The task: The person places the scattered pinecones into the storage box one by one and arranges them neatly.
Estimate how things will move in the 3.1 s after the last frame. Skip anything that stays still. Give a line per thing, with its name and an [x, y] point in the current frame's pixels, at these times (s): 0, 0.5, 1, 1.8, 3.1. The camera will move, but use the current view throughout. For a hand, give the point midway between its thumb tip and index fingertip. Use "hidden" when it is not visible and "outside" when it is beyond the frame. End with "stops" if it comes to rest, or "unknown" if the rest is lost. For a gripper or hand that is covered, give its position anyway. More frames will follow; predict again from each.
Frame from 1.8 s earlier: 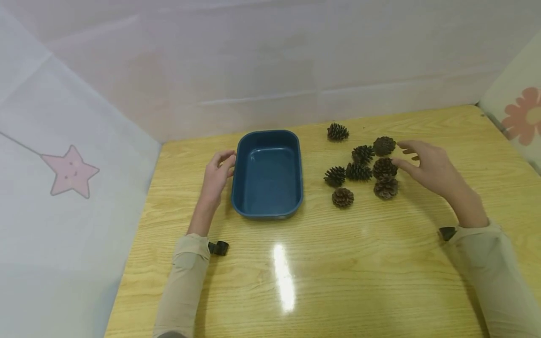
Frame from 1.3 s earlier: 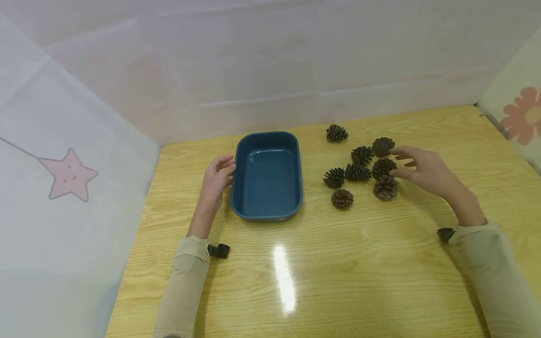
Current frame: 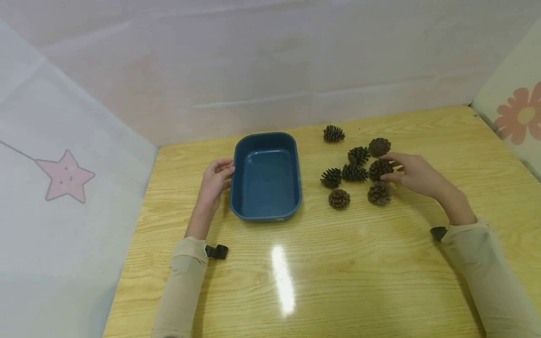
brown pinecone: [380, 170] [387, 154] [392, 143] [377, 137] [346, 132]
right hand: [373, 168] [382, 151] [389, 138] [374, 130] [343, 126]

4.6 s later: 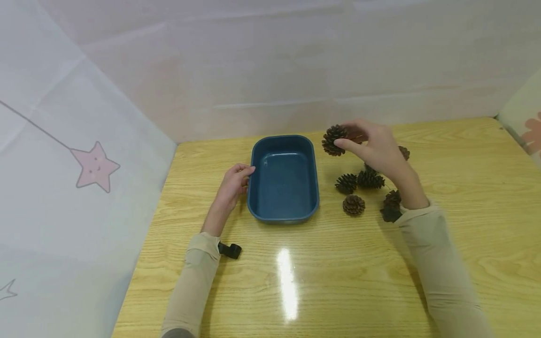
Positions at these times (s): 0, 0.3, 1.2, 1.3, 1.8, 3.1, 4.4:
brown pinecone: [335, 140] [331, 141] [320, 150] [320, 151] [316, 154] [309, 164] [304, 180]
right hand: [330, 135] [327, 135] [316, 145] [315, 146] [309, 150] [299, 160] [291, 177]

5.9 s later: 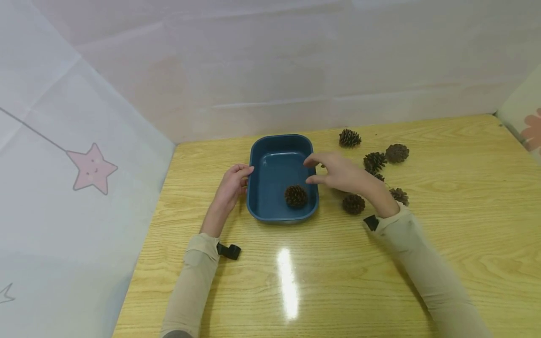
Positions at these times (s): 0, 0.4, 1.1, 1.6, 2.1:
right hand: [298, 174] [327, 165] [355, 170] [358, 181] [359, 174]

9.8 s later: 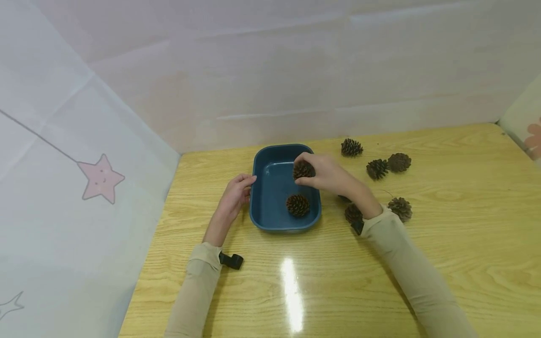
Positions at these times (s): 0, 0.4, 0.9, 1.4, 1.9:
brown pinecone: [303, 171] [302, 175] [301, 177] [305, 190] [305, 190]
right hand: [287, 175] [287, 179] [287, 181] [291, 175] [324, 161]

